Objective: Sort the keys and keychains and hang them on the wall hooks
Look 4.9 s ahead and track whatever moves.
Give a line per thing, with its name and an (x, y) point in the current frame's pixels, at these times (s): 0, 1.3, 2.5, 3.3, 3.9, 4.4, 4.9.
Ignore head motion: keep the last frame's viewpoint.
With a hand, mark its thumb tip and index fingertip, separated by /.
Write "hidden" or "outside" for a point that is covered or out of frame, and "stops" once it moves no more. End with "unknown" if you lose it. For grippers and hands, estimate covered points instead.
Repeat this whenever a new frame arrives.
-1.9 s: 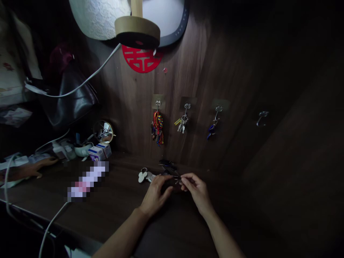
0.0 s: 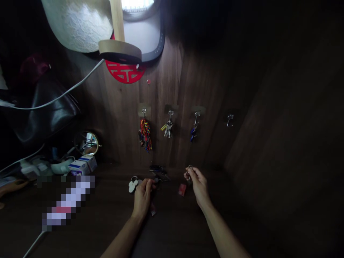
keychain with bright red rectangular tag: (184, 186) (189, 147) stops
key ring with dark reddish tag: (153, 206) (153, 206) (153, 206) (152, 206) (155, 201) (157, 200) (161, 196)
left hand: (151, 180)/(155, 184) (152, 179)/(155, 185) (144, 180)/(147, 177) (150, 187)/(155, 183) (158, 187)/(160, 188) (159, 184)/(160, 189) (159, 185)/(165, 192)
right hand: (189, 168)/(187, 169) (193, 128)/(196, 126) (177, 181)/(176, 178) (163, 190)/(160, 193) (164, 186)/(162, 185) (166, 188)/(159, 181) (166, 186)/(164, 188)

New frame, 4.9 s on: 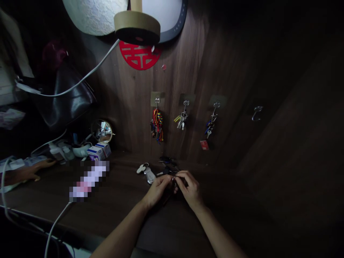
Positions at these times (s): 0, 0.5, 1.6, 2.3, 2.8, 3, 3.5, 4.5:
key ring with dark reddish tag: (173, 187) (184, 180) (213, 129) (210, 132) (208, 134) stops
black keys on ring and clasp: (167, 171) (167, 171) (167, 171) (167, 171) (167, 171) (167, 171) (167, 171) (180, 178)
left hand: (171, 176)/(176, 184) (179, 188)/(178, 185) (177, 183)/(175, 184) (177, 183)/(175, 184) (177, 184)/(176, 185) (177, 186)/(177, 186) (171, 184)/(176, 184) (170, 188)/(177, 189)
right hand: (177, 177)/(175, 179) (188, 170)/(189, 174) (220, 112)/(220, 115) (214, 131)/(213, 129) (202, 160)/(200, 158) (193, 168)/(190, 167) (187, 174)/(183, 174) (185, 179)/(181, 178)

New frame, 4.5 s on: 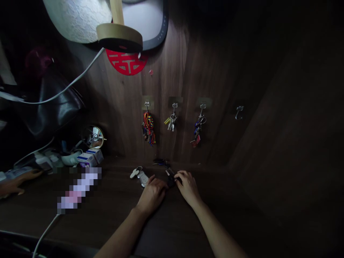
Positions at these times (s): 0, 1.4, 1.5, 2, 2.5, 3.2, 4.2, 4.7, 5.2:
black keys on ring and clasp: (170, 178) (162, 181) (161, 181) (166, 182) (172, 180) (198, 176) (238, 132) (231, 133) (231, 133)
left hand: (163, 190)/(170, 190) (159, 178)/(159, 181) (158, 177)/(159, 181) (162, 179)/(165, 185) (166, 185)/(168, 183) (167, 185)/(168, 188) stops
right hand: (178, 180)/(174, 179) (164, 185)/(164, 175) (165, 182)/(164, 177) (169, 177)/(168, 174) (178, 170)/(179, 167) (201, 165)/(202, 165) (244, 120)/(246, 117) (234, 125)/(237, 125) (220, 149)/(222, 147)

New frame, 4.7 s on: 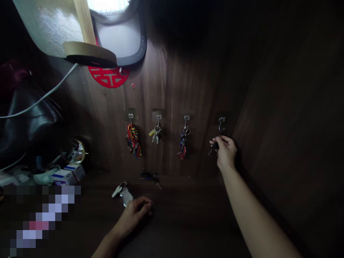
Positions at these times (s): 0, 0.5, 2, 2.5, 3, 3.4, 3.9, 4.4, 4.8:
key bunch with blue and black fobs: (150, 178) (150, 178) (149, 183) (152, 196) (148, 200) (143, 209) (143, 199) (146, 200) (152, 198)
left hand: (152, 202)/(152, 209) (151, 203)/(152, 209) (147, 203)/(149, 208) (144, 200)/(148, 197) (144, 201)/(148, 198) (141, 195)/(150, 201) (144, 201)/(145, 199) (148, 205)/(146, 194) (147, 203)/(147, 190)
right hand: (217, 136)/(220, 136) (206, 161)/(209, 159) (153, 181)/(151, 183) (154, 190)/(155, 193) (150, 193)/(149, 194) (149, 193)/(147, 195) (152, 190)/(150, 190) (150, 192)/(149, 195) (158, 186)/(157, 190)

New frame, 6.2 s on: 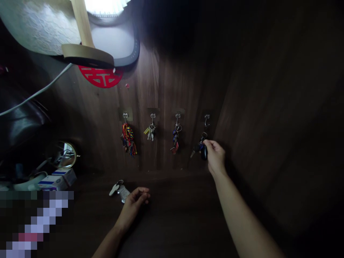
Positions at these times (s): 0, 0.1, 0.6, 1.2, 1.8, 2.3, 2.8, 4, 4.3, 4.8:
key bunch with blue and black fobs: (202, 149) (206, 144) (205, 135) stops
silver fob with white Mickey charm: (120, 191) (120, 191) (120, 191) (120, 191) (120, 191) (124, 193) (142, 198) (144, 213) (142, 216) (139, 217)
left hand: (149, 193)/(149, 192) (149, 193)/(149, 192) (149, 192)/(149, 190) (149, 193)/(149, 192) (141, 191)/(142, 189) (123, 188)/(117, 181) (143, 200)/(143, 191) (149, 196)/(151, 195) (151, 200)/(153, 194) (148, 196)/(149, 202)
right hand: (204, 140)/(204, 142) (209, 134)/(209, 136) (209, 124)/(209, 127) (208, 143)/(208, 141) (168, 177)/(167, 176) (159, 190)/(156, 192) (157, 190)/(153, 192) (152, 192)/(146, 194) (148, 193)/(143, 191) (148, 195)/(144, 192)

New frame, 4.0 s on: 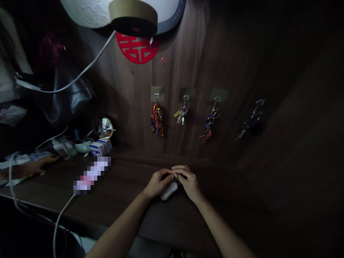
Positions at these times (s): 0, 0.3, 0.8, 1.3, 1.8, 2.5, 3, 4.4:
silver fob with white Mickey charm: (169, 189) (169, 191) (167, 191) (166, 189) (173, 187) (243, 149) (253, 132) (247, 133)
left hand: (174, 176)/(176, 175) (176, 180)/(178, 175) (174, 176)/(174, 181) (171, 171)/(170, 175) (172, 172)/(173, 174) (173, 170)/(172, 176) (172, 169)/(171, 175) (168, 171)/(171, 166)
right hand: (177, 174)/(172, 173) (174, 173)/(170, 171) (174, 175)/(170, 171) (179, 169)/(175, 172) (180, 169)/(178, 172) (255, 133)/(251, 135) (265, 112)/(259, 114) (185, 182)/(181, 171)

